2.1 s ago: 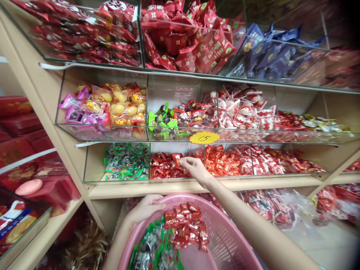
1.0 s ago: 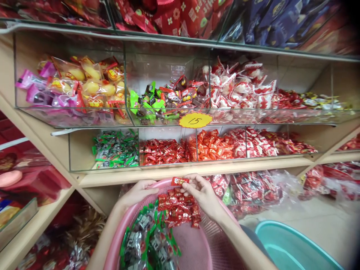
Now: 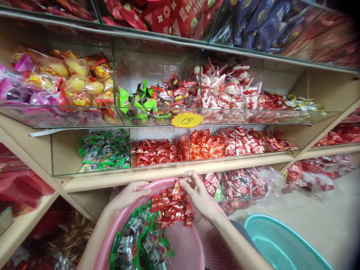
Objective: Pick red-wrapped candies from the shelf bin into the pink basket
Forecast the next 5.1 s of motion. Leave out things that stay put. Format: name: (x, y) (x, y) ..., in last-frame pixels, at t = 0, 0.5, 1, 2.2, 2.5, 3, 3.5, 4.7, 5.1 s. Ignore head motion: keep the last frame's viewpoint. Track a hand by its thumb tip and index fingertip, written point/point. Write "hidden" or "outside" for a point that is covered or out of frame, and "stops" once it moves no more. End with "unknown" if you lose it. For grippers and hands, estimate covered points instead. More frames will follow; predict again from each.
pink plastic basket: (168, 232) (174, 223) (169, 231) (168, 223) (172, 219) (172, 213) (172, 221) (171, 227) (169, 225)
red-wrapped candy: (177, 185) (192, 180) (189, 182) hidden hidden hidden hidden hidden hidden
red-wrapped candy: hidden hidden hidden hidden hidden (158, 147) (176, 175) (170, 189) (167, 192)
right hand: (183, 180)/(184, 178) (194, 174)/(191, 171) (186, 193)/(186, 175) (244, 170)/(263, 154) (167, 156)/(163, 150) (159, 151)/(159, 145) (182, 176)/(176, 169) (173, 196)/(169, 186) (170, 202)/(165, 190)

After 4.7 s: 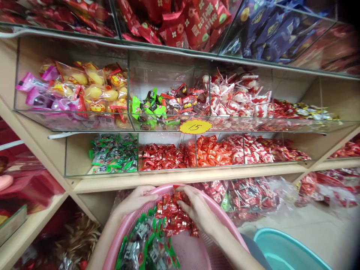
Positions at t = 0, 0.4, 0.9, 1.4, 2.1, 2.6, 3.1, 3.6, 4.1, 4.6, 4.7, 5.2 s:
pink plastic basket: (177, 236) (175, 234) (177, 226) (176, 225) (178, 229) (178, 230) (178, 234) (177, 241) (177, 240) (177, 243) (177, 243) (180, 253)
red-wrapped candy: hidden hidden hidden hidden hidden (171, 153) (172, 153) (189, 186) (193, 188) (187, 189) (187, 189) (183, 210)
right hand: (180, 203)/(176, 193) (177, 209)/(171, 196) (177, 208)/(171, 196) (176, 208)/(172, 196) (174, 167)/(172, 164) (173, 160)/(170, 155) (173, 161)/(170, 151) (189, 192)/(189, 179) (192, 193)/(195, 181) (189, 197)/(188, 185) (189, 198)/(188, 185) (185, 221)/(182, 206)

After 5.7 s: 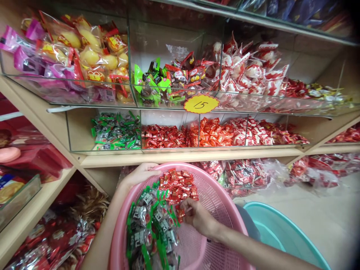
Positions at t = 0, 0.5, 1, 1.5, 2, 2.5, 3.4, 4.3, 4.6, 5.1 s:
pink plastic basket: (181, 222) (181, 210) (178, 205) (181, 198) (180, 199) (180, 204) (179, 205) (179, 210) (178, 212) (179, 221)
red-wrapped candy: hidden hidden hidden hidden (179, 127) (190, 150) (205, 166) (199, 175) (200, 175) (192, 201)
right hand: (185, 218)/(184, 212) (186, 200)/(191, 208) (184, 190)/(187, 194) (179, 135)/(177, 137) (179, 132)/(179, 132) (196, 150)/(196, 153) (209, 163)/(209, 163) (205, 173)/(203, 171) (201, 179)/(200, 174) (193, 202)/(191, 198)

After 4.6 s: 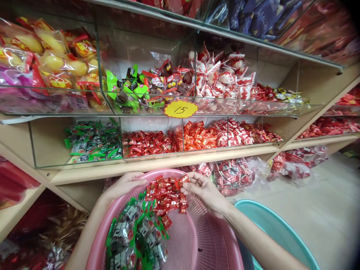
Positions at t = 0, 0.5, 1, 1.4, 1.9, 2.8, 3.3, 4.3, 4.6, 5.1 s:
pink plastic basket: (165, 225) (165, 236) (167, 232) (167, 229) (167, 226) (162, 216) (162, 215) (168, 228) stops
red-wrapped candy: (184, 182) (180, 211) (174, 217) (173, 216) (173, 218) stops
red-wrapped candy: hidden hidden hidden hidden hidden hidden (138, 134) (170, 175) (178, 183) (176, 190)
right hand: (185, 186)/(184, 181) (180, 212)/(178, 208) (176, 218)/(174, 213) (174, 209)/(179, 214) (177, 223)/(175, 223) (136, 142)/(134, 139) (138, 133)/(136, 133) (176, 174)/(175, 172) (183, 180)/(181, 180) (184, 190)/(182, 185)

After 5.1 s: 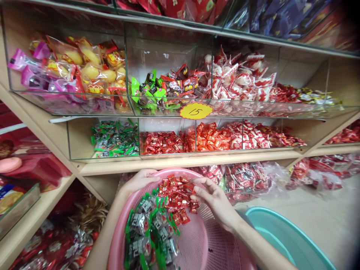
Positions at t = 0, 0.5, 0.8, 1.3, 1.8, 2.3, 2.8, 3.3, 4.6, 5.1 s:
pink plastic basket: (180, 224) (180, 225) (180, 227) (180, 227) (180, 226) (179, 223) (181, 220) (177, 215) (179, 220) (179, 224)
red-wrapped candy: (190, 187) (190, 188) (191, 198) (192, 218) (190, 214) stops
red-wrapped candy: hidden hidden hidden hidden hidden hidden hidden (156, 140) (180, 163) (191, 178)
right hand: (198, 188)/(195, 183) (193, 193)/(191, 178) (193, 205)/(190, 193) (193, 217)/(199, 210) (193, 217)/(200, 210) (192, 215)/(199, 210) (168, 152)/(166, 152) (158, 143)/(154, 142) (189, 173)/(188, 169) (196, 185)/(197, 177)

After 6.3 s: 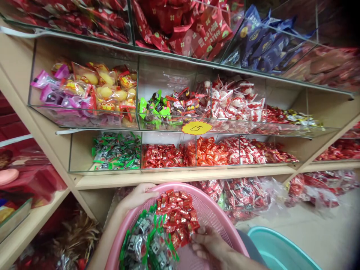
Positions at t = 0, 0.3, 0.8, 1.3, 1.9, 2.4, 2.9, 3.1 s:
pink plastic basket: (178, 235) (178, 242) (177, 244) (178, 237) (177, 232) (177, 224) (178, 227) (178, 231)
red-wrapped candy: hidden hidden hidden hidden hidden (172, 145) (167, 146) (173, 158)
right hand: (191, 234)/(201, 233) (192, 230)/(201, 233) (193, 233)/(202, 233) (192, 234)/(202, 235) (183, 185)/(183, 187) (173, 149)/(170, 146) (171, 144)/(170, 147) (176, 157)/(176, 159)

